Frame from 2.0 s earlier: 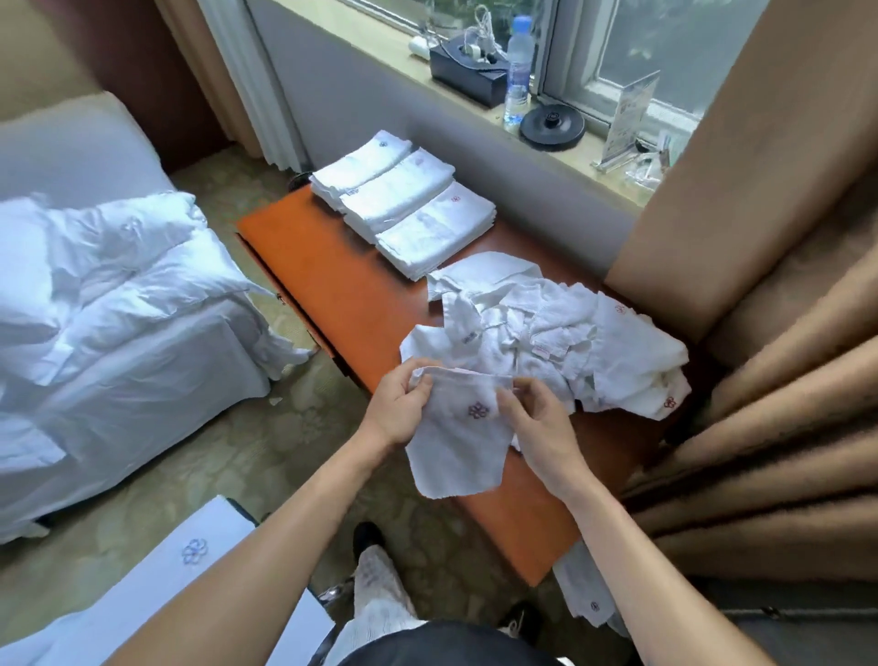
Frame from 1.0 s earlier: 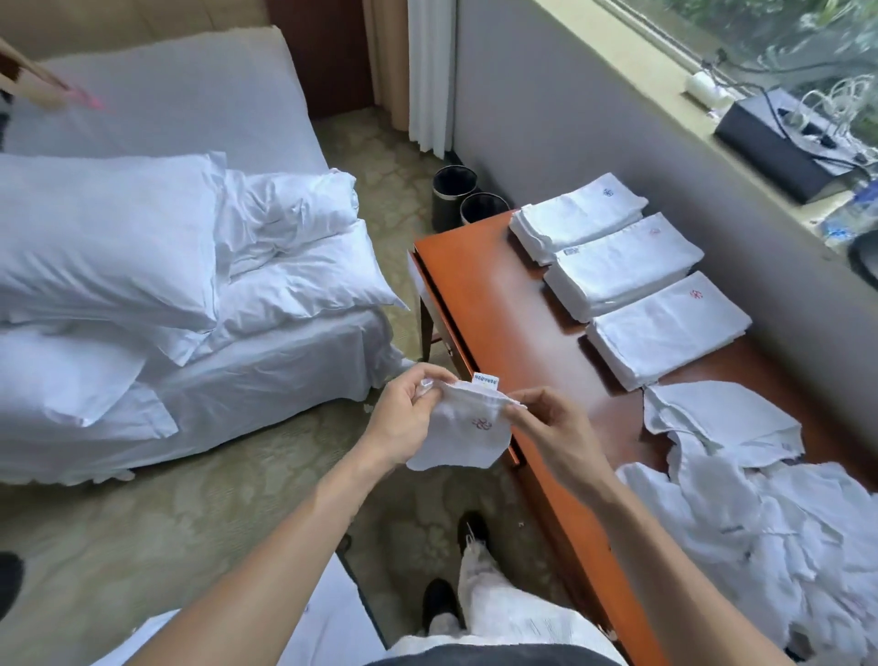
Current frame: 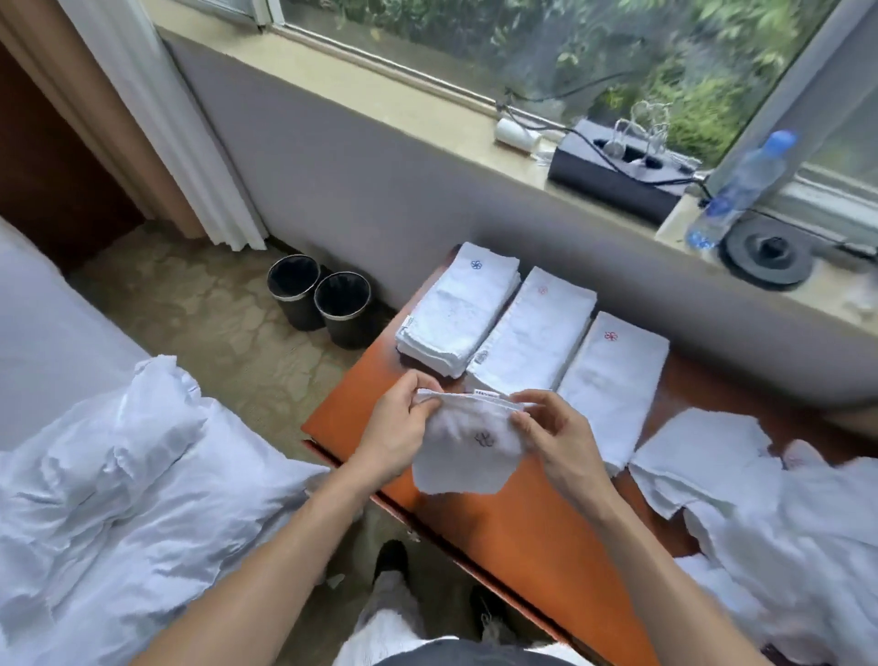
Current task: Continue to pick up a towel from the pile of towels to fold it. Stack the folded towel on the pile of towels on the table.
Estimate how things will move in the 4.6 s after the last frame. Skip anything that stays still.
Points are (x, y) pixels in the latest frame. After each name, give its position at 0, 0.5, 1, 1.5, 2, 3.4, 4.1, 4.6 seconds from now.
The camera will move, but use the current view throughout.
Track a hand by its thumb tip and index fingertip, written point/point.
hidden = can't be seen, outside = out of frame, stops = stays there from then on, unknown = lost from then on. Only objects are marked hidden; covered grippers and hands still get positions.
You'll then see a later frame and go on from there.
white towel with red flower and tag: (466, 444) (558, 423) (625, 379) (610, 380) stops
left hand: (433, 396)/(440, 396) (564, 352)/(565, 356) (633, 309)/(634, 313) (617, 317)/(615, 309) (587, 367)/(597, 347) (523, 489)/(544, 463) outside outside
right hand: (512, 409)/(510, 399) (645, 418)/(623, 402) (692, 356)/(694, 337) (669, 342)/(661, 335) (640, 394)/(634, 374) (584, 534)/(592, 518) outside outside

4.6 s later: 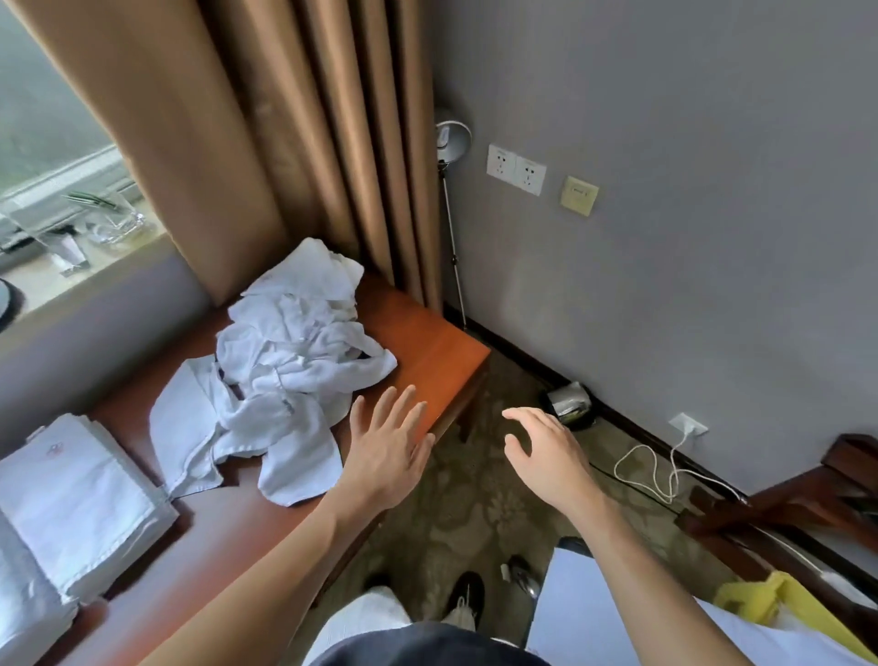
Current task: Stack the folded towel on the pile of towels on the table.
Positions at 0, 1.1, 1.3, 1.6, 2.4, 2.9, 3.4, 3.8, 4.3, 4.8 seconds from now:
white towel with red flower: (316, 275) (316, 275) (316, 275) (316, 275) (302, 275) (332, 264) (401, 251) (415, 241) (431, 250) (430, 258)
left hand: (430, 430)/(424, 400) (396, 313)/(377, 304) (397, 306)/(371, 300) (387, 309)/(361, 309) (346, 322)/(329, 312) (343, 287)/(337, 282) (353, 240)/(350, 238) (381, 195)/(393, 221) (427, 208)/(431, 224) (429, 219)/(426, 234)
right hand: (510, 438)/(505, 416) (445, 273)/(433, 269) (435, 267)/(419, 267) (403, 268)/(384, 269) (351, 286)/(333, 289) (372, 250)/(365, 261) (410, 203)/(401, 207) (418, 193)/(422, 201) (433, 209)/(431, 213) (446, 219)/(427, 210)

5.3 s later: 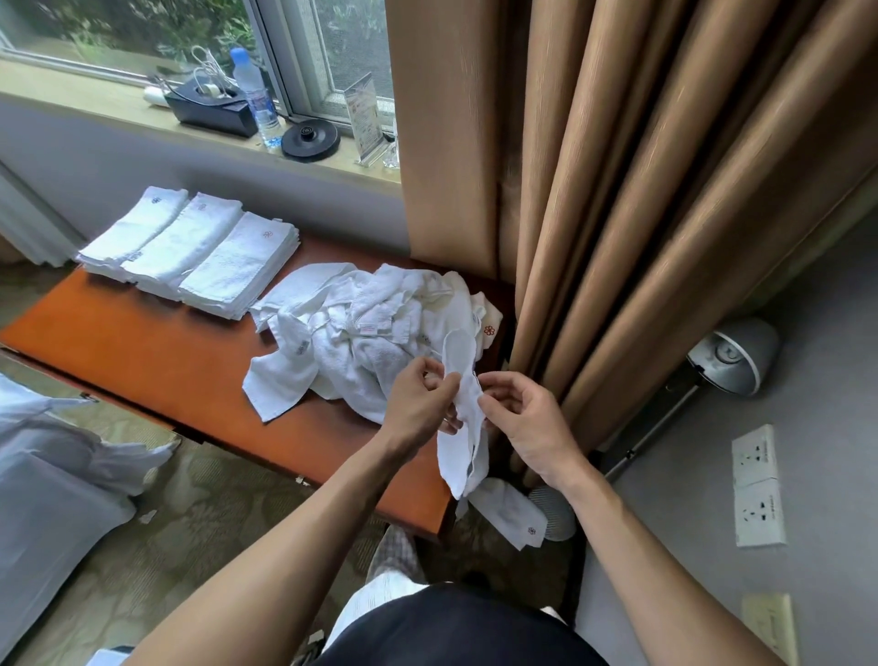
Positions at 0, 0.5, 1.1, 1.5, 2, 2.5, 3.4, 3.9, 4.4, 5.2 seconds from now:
white towel with red flower: (461, 419) (461, 420) (458, 427) (467, 426) (478, 426) (442, 418) (97, 396) outside outside outside
left hand: (456, 375)/(445, 380) (457, 374)/(450, 383) (450, 382)/(440, 391) (441, 382)/(432, 364) (447, 377)/(438, 370) (392, 378)/(401, 370) (65, 397)/(65, 387) outside outside outside
right hand: (479, 398)/(477, 381) (477, 399)/(468, 388) (470, 411)/(466, 396) (483, 395)/(476, 392) (502, 377)/(491, 381) (487, 375)/(471, 383) (185, 350)/(150, 357) (8, 344)/outside outside outside

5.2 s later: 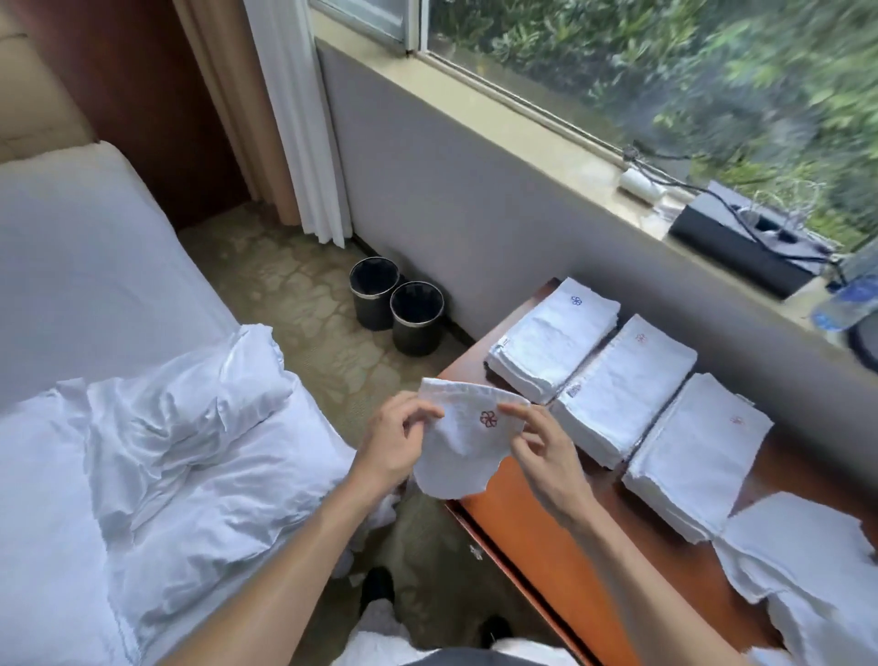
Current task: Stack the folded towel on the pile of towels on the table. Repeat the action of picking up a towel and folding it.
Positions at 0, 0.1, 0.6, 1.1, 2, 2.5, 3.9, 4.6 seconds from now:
white towel with red flower: (464, 437) (469, 420) (524, 384) (555, 332) (549, 348) (558, 337) (551, 325) (551, 325)
left hand: (415, 420)/(440, 414) (421, 400)/(442, 397) (498, 348)/(527, 326) (544, 279)/(576, 264) (555, 289)/(577, 280) (517, 341)/(531, 336) (641, 642)/(665, 635) outside
right hand: (521, 439)/(496, 408) (526, 431)/(502, 398) (584, 380)/(572, 351) (614, 320)/(616, 295) (606, 327)/(614, 308) (545, 372)/(549, 356) outside outside

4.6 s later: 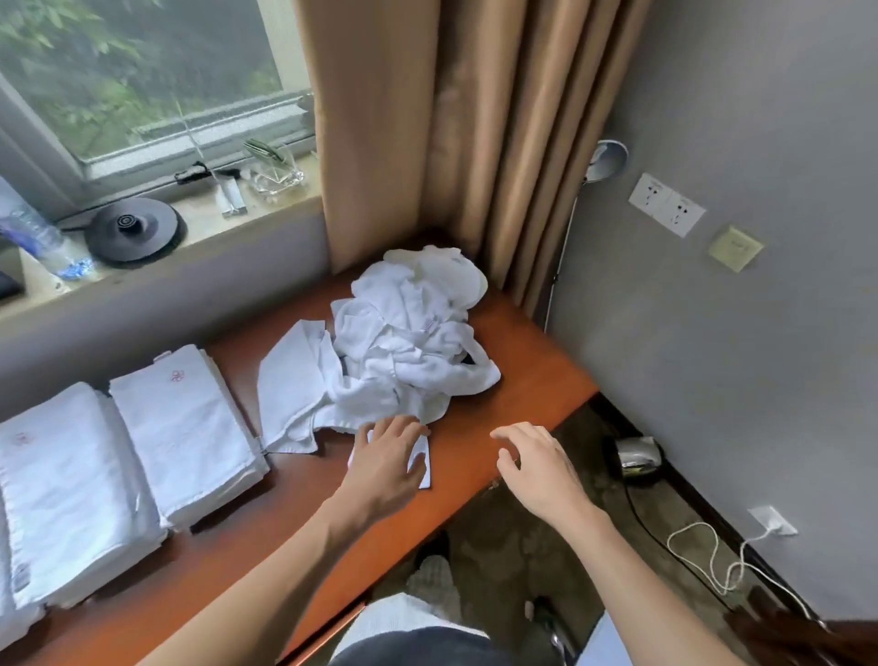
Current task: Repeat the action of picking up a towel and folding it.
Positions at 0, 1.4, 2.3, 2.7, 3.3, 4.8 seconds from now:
white towel with purple flower: (446, 277) (446, 277) (449, 269) (479, 237) (508, 170) (569, 36)
left hand: (421, 452)/(428, 430) (506, 324)/(495, 311) (490, 297)/(466, 277) (486, 221)/(479, 219) (507, 53)/(514, 55) outside
right hand: (503, 448)/(493, 431) (527, 297)/(511, 295) (494, 271)/(482, 269) (507, 204)/(494, 202) (551, 87)/(551, 95) outside

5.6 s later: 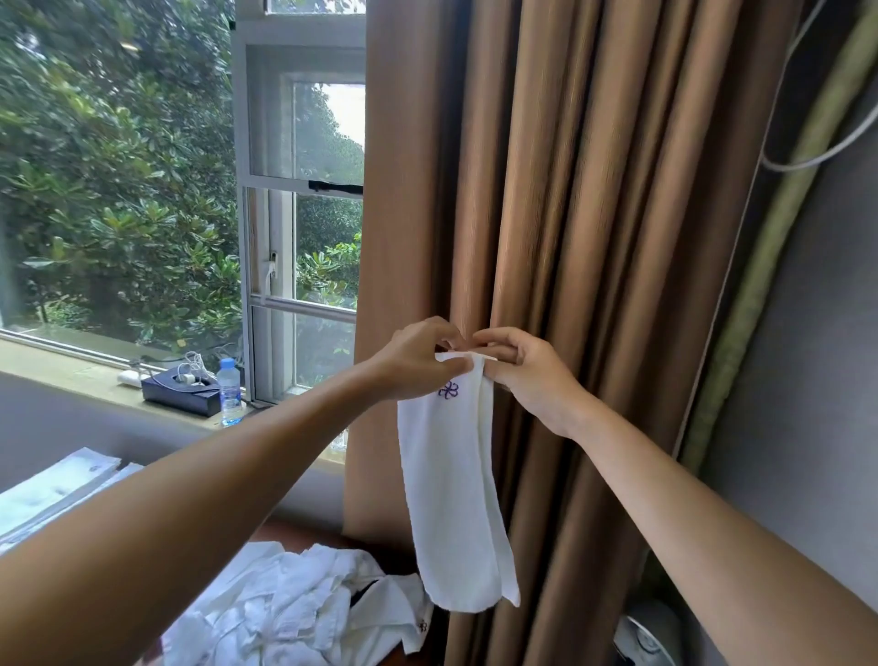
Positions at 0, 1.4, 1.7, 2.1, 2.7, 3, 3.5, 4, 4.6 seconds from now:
white towel with purple flower: (456, 481) (401, 640) outside outside outside outside outside outside outside
left hand: (470, 359)/(465, 359) (371, 583)/(365, 581) (332, 631)/(327, 633) outside outside outside outside outside outside
right hand: (476, 365)/(473, 340) (449, 574)/(430, 563) (415, 623)/(405, 609) (318, 663)/outside outside outside outside outside outside

